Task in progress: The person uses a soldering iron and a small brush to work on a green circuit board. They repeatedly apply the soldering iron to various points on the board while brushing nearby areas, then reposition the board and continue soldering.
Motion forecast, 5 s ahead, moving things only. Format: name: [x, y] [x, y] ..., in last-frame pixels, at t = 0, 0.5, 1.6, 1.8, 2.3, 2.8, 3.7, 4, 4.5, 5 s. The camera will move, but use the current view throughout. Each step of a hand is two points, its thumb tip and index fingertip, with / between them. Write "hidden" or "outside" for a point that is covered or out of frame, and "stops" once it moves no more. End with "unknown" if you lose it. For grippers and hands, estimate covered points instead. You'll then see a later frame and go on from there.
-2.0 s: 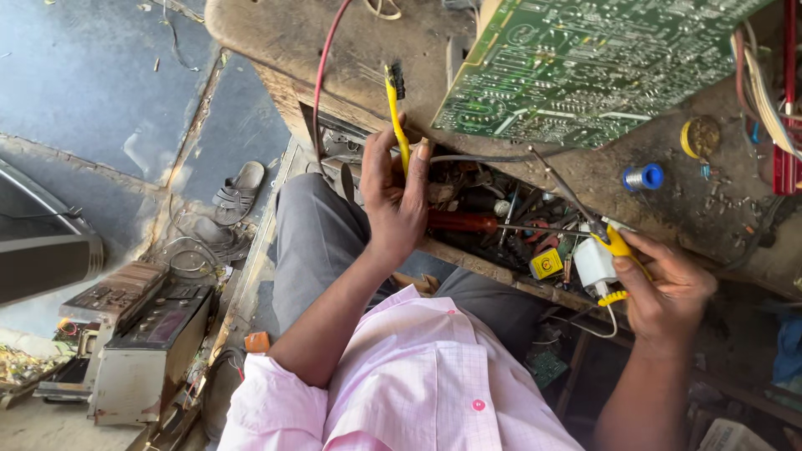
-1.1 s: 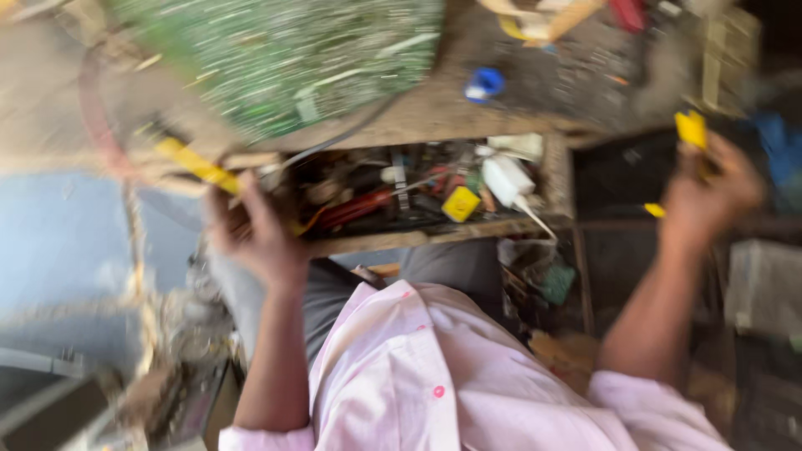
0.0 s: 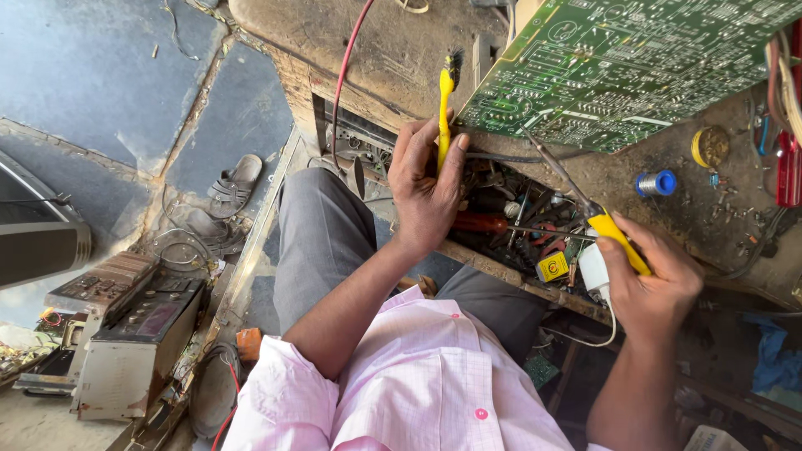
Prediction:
yellow-handled soldering iron: [594, 213] [584, 208] [593, 218] [586, 209] [581, 206] [572, 214] [568, 214] [574, 209] stops
right hand: [606, 237]/[621, 223] [592, 227]/[608, 213] [603, 236]/[610, 218] [594, 228]/[610, 215] [589, 226]/[605, 210] [575, 233]/[591, 218] [567, 233]/[585, 218] [574, 228]/[591, 214] [580, 226]/[593, 213] [580, 231]/[594, 212]

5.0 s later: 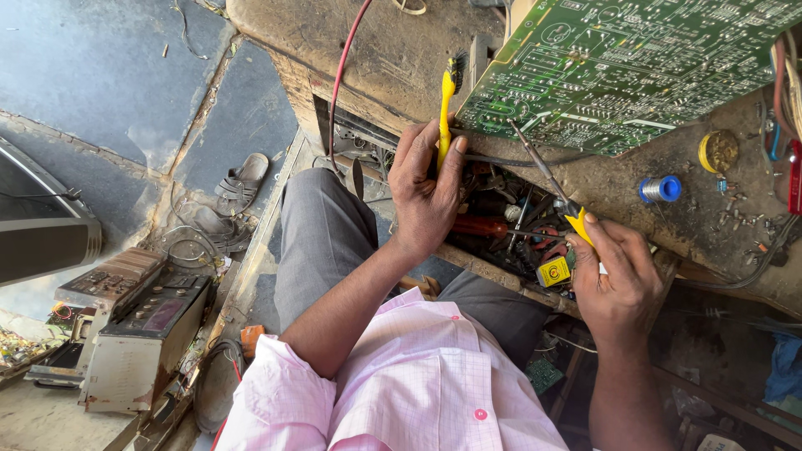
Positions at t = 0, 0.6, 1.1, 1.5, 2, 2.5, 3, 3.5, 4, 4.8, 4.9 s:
yellow toothbrush: [445, 113] [447, 111] [447, 113] [445, 114] [448, 113] [447, 113] [444, 122] [476, 132] [480, 148] [409, 106] [421, 110]
yellow-handled soldering iron: [573, 213] [568, 213] [563, 216] [567, 211] [570, 205] [585, 200] [585, 200] [581, 200] [660, 219] [590, 207] [588, 206]
left hand: [462, 144]/[452, 116] [463, 143]/[454, 115] [463, 144]/[452, 117] [462, 145]/[452, 116] [463, 144]/[453, 117] [465, 143]/[455, 118] [435, 156]/[430, 117] [437, 171]/[471, 127] [429, 186]/[465, 133] [414, 148]/[409, 112] [424, 153]/[420, 114]
right hand: [574, 237]/[588, 217] [571, 237]/[586, 218] [567, 237]/[581, 218] [574, 235]/[584, 212] [579, 227]/[588, 204] [595, 219]/[600, 196] [593, 218]/[602, 195] [591, 217]/[602, 197] [655, 229]/[669, 215] [596, 226]/[607, 211] [596, 224]/[605, 208]

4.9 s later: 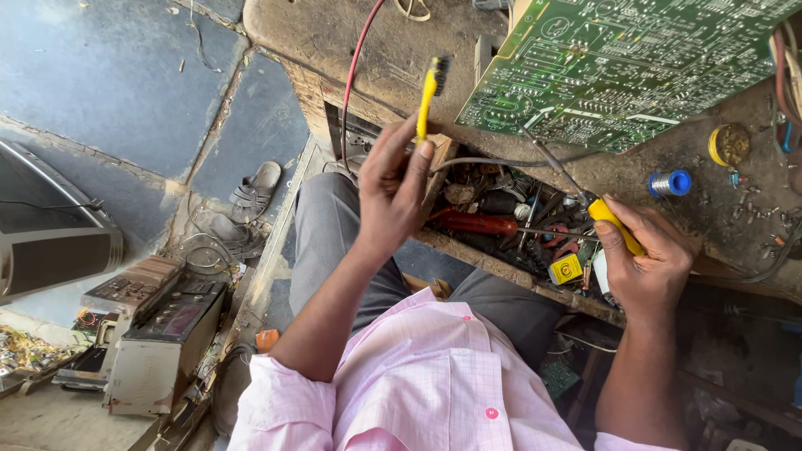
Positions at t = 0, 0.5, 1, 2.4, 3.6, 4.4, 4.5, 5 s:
yellow toothbrush: [425, 108] [446, 108] [452, 110] stops
yellow-handled soldering iron: [591, 200] [585, 199] [577, 206] [562, 216] [560, 218] [575, 212] stops
left hand: [429, 149]/[424, 112] [450, 148]/[445, 107] [455, 145]/[453, 107] stops
right hand: [600, 219]/[608, 202] [593, 216]/[604, 199] [582, 224]/[596, 208] [563, 234]/[580, 216] [559, 240]/[573, 220] [573, 236]/[583, 218] [574, 236]/[584, 218] [583, 238]/[586, 220]

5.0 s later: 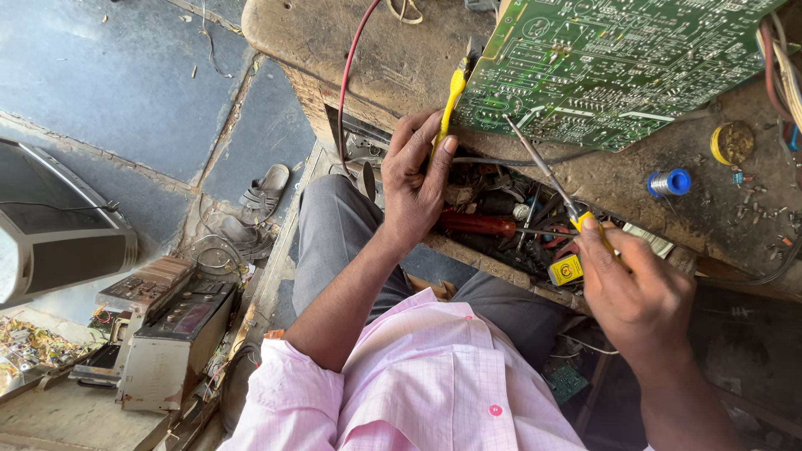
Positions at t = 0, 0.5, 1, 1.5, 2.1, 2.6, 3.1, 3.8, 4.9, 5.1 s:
yellow toothbrush: [449, 110] [448, 111] [448, 110] [439, 123] [444, 138] [473, 131] [472, 136] [478, 175] [414, 91] [396, 95]
yellow-handled soldering iron: [576, 214] [581, 212] [593, 206] [589, 207] [578, 212] [576, 212] [576, 214] [603, 236] [665, 275] [702, 303]
left hand: [454, 143]/[452, 111] [453, 142]/[449, 112] [453, 142]/[449, 112] [444, 151]/[434, 114] [434, 171]/[433, 135] [439, 176]/[468, 130] [437, 183]/[466, 130] [447, 208]/[471, 168] [438, 126]/[423, 98] [431, 131]/[417, 107]
right hand: [582, 240]/[585, 221] [590, 240]/[591, 219] [607, 232]/[604, 212] [601, 234]/[600, 213] [589, 236]/[591, 217] [585, 237]/[589, 215] [588, 240]/[592, 218] [603, 256]/[627, 241] [675, 303]/[684, 278] [707, 327]/[719, 305]

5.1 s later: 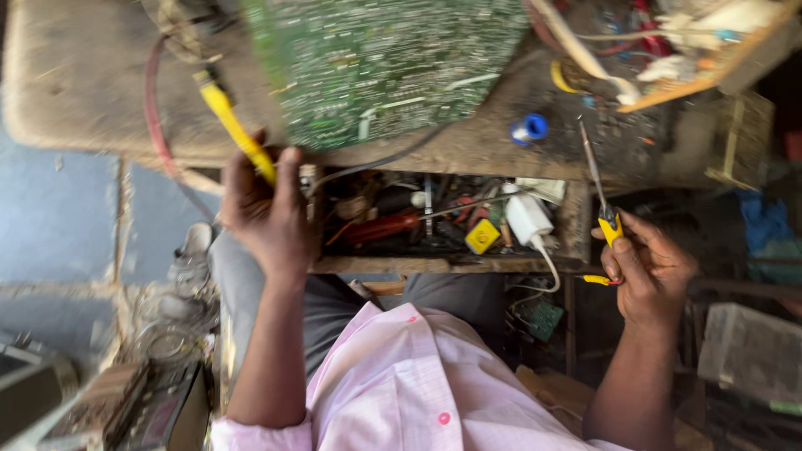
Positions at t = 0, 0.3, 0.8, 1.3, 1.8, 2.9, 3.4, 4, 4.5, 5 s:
yellow toothbrush: [237, 132] [235, 147] [173, 116] [185, 136] [188, 138] [212, 131] [267, 138] [278, 141] [282, 144] [289, 145]
yellow-handled soldering iron: [608, 218] [632, 217] [641, 193] [640, 159] [638, 156] [577, 245] [477, 205] [456, 198] [449, 198] [437, 205]
left hand: [291, 154]/[266, 135] [286, 162]/[265, 146] [226, 138]/[213, 126] [228, 144]/[222, 136] [228, 142]/[223, 137] [254, 142]/[237, 127] [295, 152]/[279, 132] [302, 157]/[285, 134] [305, 158]/[288, 135] [299, 166]/[291, 142]
right hand: [618, 238]/[621, 214] [636, 240]/[643, 216] [640, 210]/[659, 191] [641, 172]/[653, 154] [640, 169]/[652, 151] [595, 260]/[584, 235] [490, 222]/[493, 202] [464, 212]/[469, 190] [455, 212]/[458, 192] [440, 222]/[446, 200]

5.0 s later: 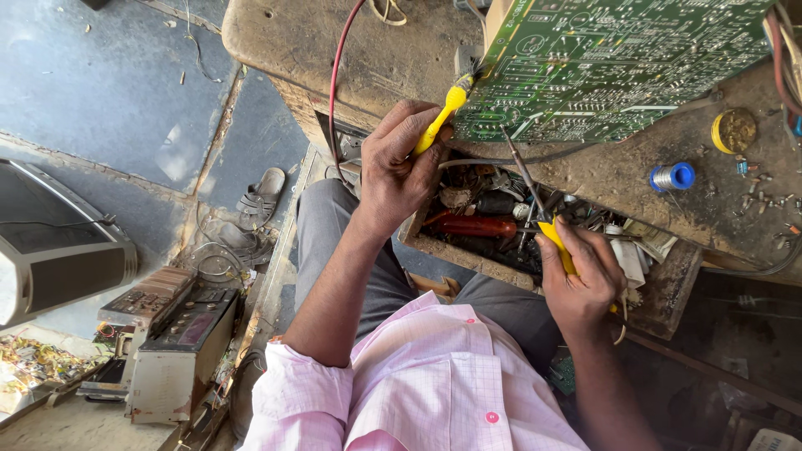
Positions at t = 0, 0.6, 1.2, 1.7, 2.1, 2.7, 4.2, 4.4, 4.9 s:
yellow-handled soldering iron: [546, 220] [539, 221] [542, 221] [550, 219] [559, 214] [582, 202] [616, 196] [624, 193] [636, 192]
right hand: [541, 238]/[559, 218] [536, 238]/[553, 218] [542, 242]/[553, 216] [552, 239]/[561, 214] [567, 233]/[567, 209] [591, 216]/[591, 187] [630, 211]/[635, 187] [640, 210]/[644, 182] [667, 213]/[659, 183]

